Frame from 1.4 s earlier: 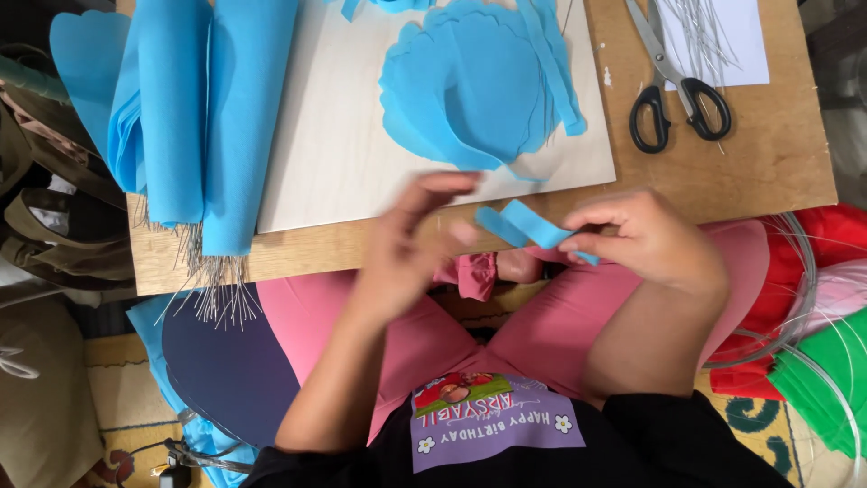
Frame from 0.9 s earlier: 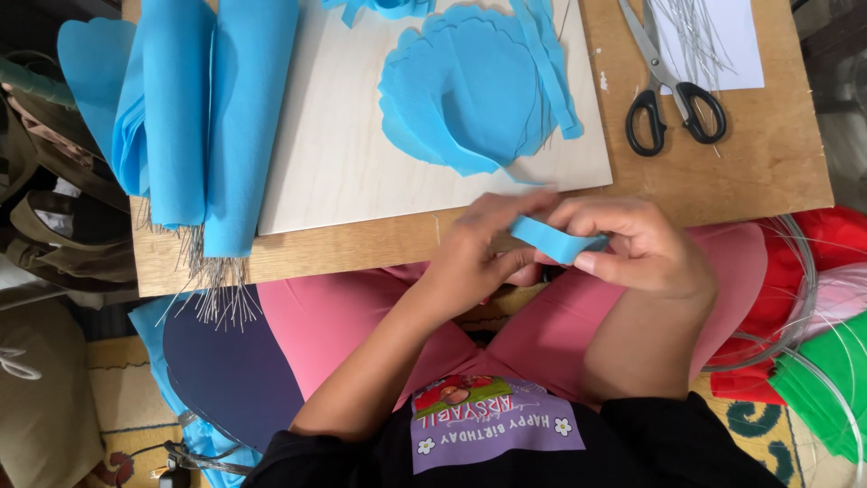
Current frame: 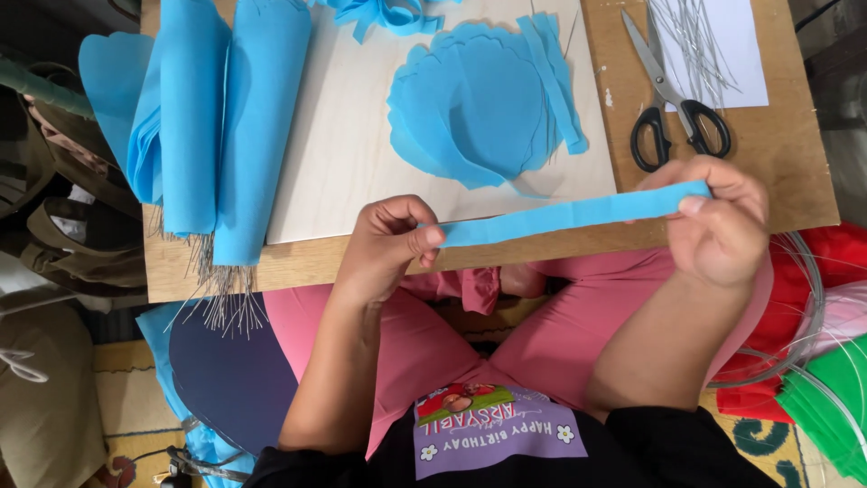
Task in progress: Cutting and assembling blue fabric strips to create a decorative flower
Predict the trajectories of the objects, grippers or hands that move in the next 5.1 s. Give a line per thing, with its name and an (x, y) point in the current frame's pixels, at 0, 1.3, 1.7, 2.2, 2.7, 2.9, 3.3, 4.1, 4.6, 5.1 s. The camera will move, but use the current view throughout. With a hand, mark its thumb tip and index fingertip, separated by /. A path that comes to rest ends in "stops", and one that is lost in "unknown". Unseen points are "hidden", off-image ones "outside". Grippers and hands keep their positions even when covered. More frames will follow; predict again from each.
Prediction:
long blue fabric strip: (572, 214) (532, 241) (543, 263) (571, 251) (552, 191) (544, 166) (532, 163) (528, 160) (509, 167) (484, 159)
blue fabric strip with tapered end: (471, 163) (471, 163) (471, 163) (471, 163) (504, 104) (513, 74) (514, 82) (513, 81) hidden hidden
left hand: (447, 232)/(432, 241) (505, 240)/(499, 232) (474, 360)/(483, 339) (429, 151)/(444, 110) (505, 116)/(513, 98) (519, 94)/(523, 81) (511, 99)/(525, 90) (506, 96)/(522, 85) (496, 71)/(510, 65) (477, 50)/(497, 46)
right hand: (683, 206)/(674, 211) (532, 233)/(535, 226) (552, 203)/(557, 207) (568, 198)/(579, 190) (523, 126)/(541, 124) (523, 104)/(543, 110) (520, 97)/(541, 105) (514, 96)/(531, 107) (502, 111)/(518, 113) (469, 117)/(484, 119)

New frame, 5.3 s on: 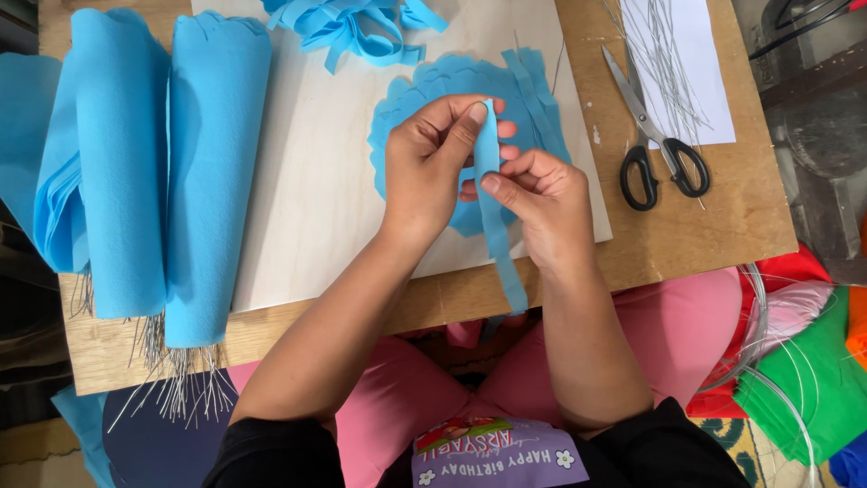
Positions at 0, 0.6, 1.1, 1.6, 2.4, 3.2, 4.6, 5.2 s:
long blue fabric strip: (494, 224) (462, 220) (458, 219) (452, 233) (445, 245) (447, 216) (434, 194) (431, 201)
left hand: (483, 110)/(507, 110) (433, 86)/(457, 87) (414, 82)/(439, 84) (404, 84)/(429, 84) (409, 90)/(430, 79) (386, 65)/(393, 59) (389, 83)/(388, 54) (381, 79)/(379, 51)
right hand: (475, 176)/(493, 174) (456, 202)/(471, 198) (451, 201)/(465, 205) (446, 213)/(462, 214) (441, 218)/(446, 192) (455, 244)/(442, 254) (437, 211)/(429, 207) (436, 211)/(439, 248)

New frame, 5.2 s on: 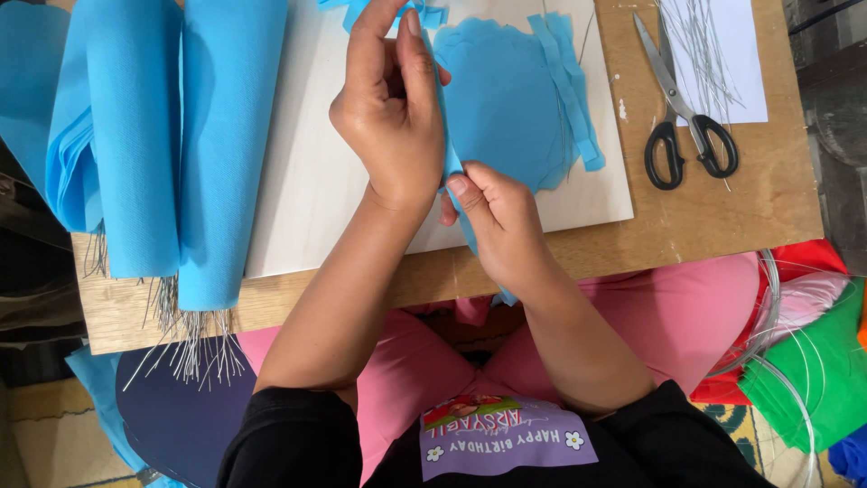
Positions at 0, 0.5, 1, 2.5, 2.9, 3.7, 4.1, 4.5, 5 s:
long blue fabric strip: (452, 165) (443, 177) (488, 160) (544, 181) (544, 186) (542, 180) (546, 205) (553, 208) (601, 197)
left hand: (407, 29)/outside (396, 16)/outside (415, 29)/outside (520, 109)/(557, 112) (518, 108)/(555, 115) (527, 107)/(557, 114) (543, 132)/(563, 128) (533, 135)/(557, 132) (525, 164)/(597, 148)
right hand: (456, 177)/(456, 216) (447, 200)/(431, 219) (506, 191)/(488, 216) (556, 209)/(522, 191) (552, 206)/(512, 208) (534, 195)/(548, 205) (564, 165)/(521, 175) (555, 174)/(528, 208) (600, 163)/(594, 197)

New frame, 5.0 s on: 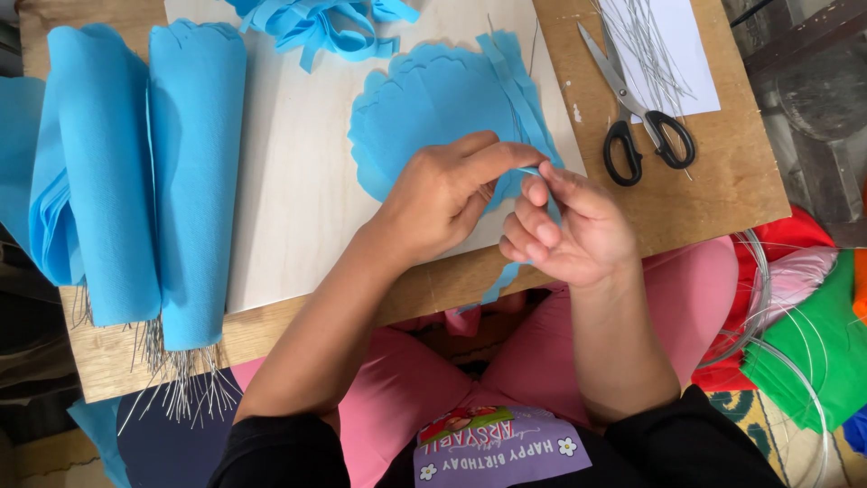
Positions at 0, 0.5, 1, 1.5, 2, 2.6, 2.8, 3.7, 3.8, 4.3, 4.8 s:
long blue fabric strip: (549, 203) (566, 212) (568, 183) (580, 182) (582, 168) (593, 172) (590, 176) (571, 191) (571, 189) (534, 178) (534, 189)
blue fabric strip with tapered end: hidden hidden (472, 183) (486, 189) (497, 196) (486, 193) (493, 179) hidden hidden hidden hidden
left hand: (475, 179)/(536, 159) (526, 172)/(539, 163) (518, 171)/(530, 174) (520, 190)/(530, 183) (517, 171)/(511, 190) (524, 166)/(520, 183) (525, 175)/(527, 184) (518, 173)/(516, 199) (516, 172)/(511, 201) (502, 161)/(510, 183) (505, 169)/(518, 160)
right hand: (546, 170)/(541, 204) (586, 185)/(551, 209) (533, 179)/(556, 148) (543, 180)/(541, 181) (555, 163)/(552, 171) (546, 162)/(559, 168) (543, 157)/(556, 163) (539, 164)/(540, 155) (541, 164)/(542, 155) (537, 176)/(536, 173) (532, 182)/(531, 156)

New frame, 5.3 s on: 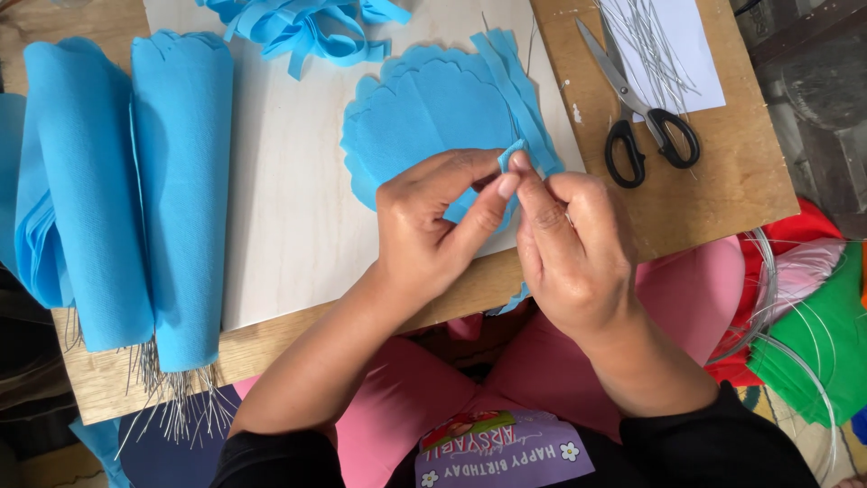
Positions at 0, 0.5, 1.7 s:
long blue fabric strip: (513, 156) (510, 229) (489, 172)
left hand: (504, 178)/(515, 163) (512, 179)/(519, 170) (482, 158)/(536, 170)
right hand: (528, 188)/(523, 160) (531, 154)/(528, 140) (535, 81)/(539, 92)

